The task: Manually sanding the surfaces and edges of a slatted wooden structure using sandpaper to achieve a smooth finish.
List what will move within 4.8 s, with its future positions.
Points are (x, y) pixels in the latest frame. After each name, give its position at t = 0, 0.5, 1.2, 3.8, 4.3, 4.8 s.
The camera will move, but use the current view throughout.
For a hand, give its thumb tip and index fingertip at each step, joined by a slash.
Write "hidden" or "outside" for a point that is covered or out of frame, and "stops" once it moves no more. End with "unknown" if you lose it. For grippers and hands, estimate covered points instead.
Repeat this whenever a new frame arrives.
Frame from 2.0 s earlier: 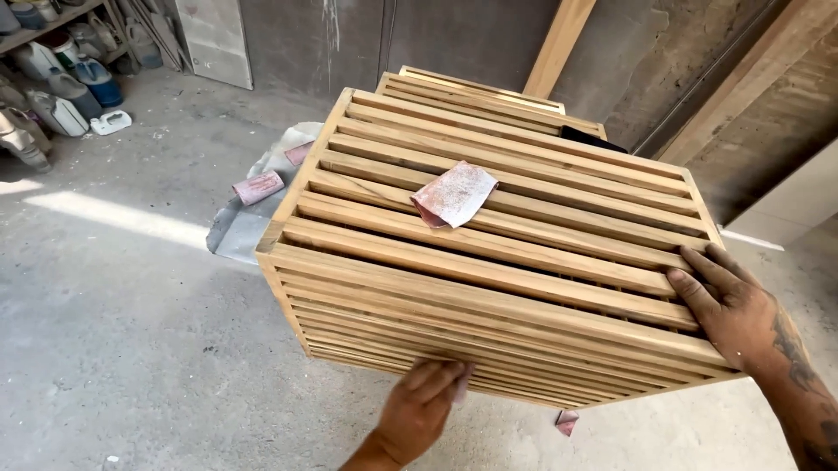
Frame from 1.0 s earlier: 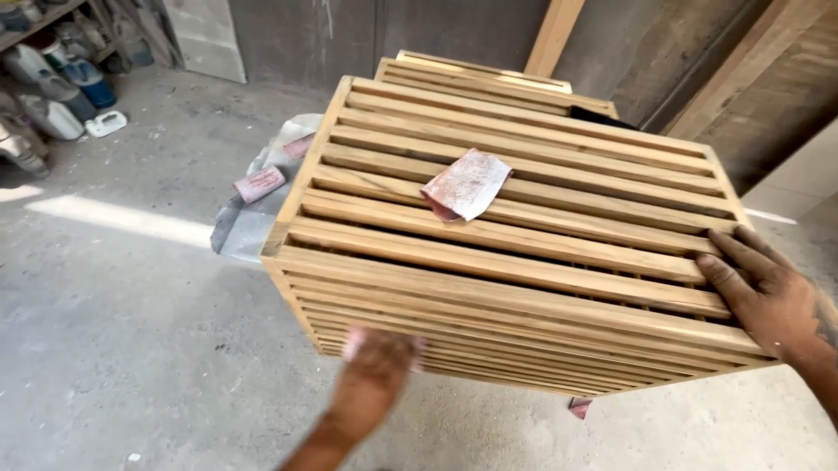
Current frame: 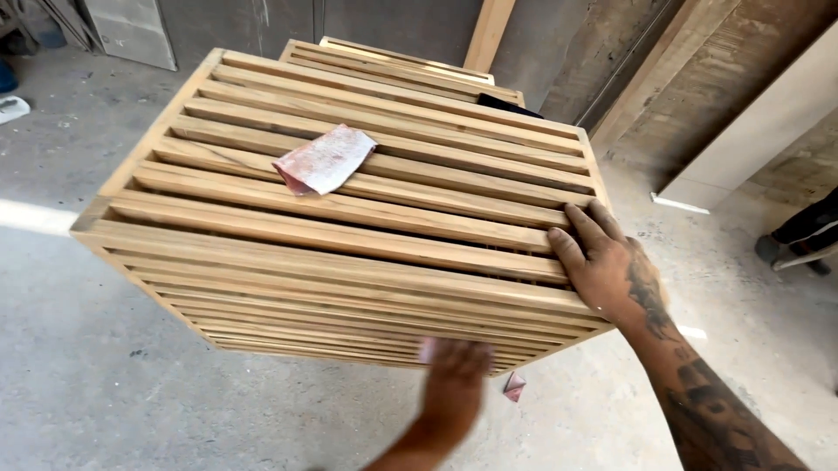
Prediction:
folded pink sandpaper: (452, 352) (490, 357) (423, 349) (234, 320) (265, 325) (223, 316)
left hand: (471, 376)/(487, 353) (505, 372)/(521, 360) (454, 355)/(475, 344) (193, 323)/(203, 317) (218, 327)/(245, 306) (191, 318)/(217, 295)

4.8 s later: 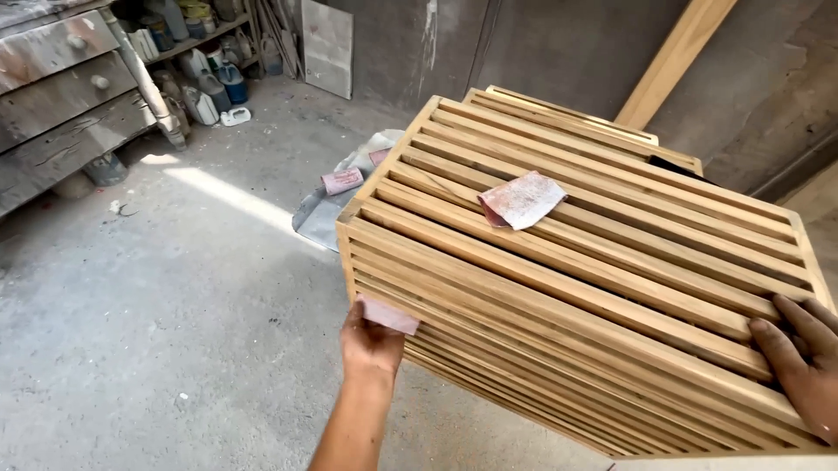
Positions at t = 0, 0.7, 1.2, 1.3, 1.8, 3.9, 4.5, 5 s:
folded pink sandpaper: (389, 314) (623, 422) (672, 449) (601, 421) (631, 426) (376, 322) (422, 351) (403, 340)
left hand: (367, 309)/(387, 294) (595, 404)/(614, 420) (637, 424)/(652, 413) (582, 407)/(591, 394) (609, 410)/(622, 411) (387, 341)/(394, 325) (433, 379)/(455, 359) (412, 349)/(437, 354)

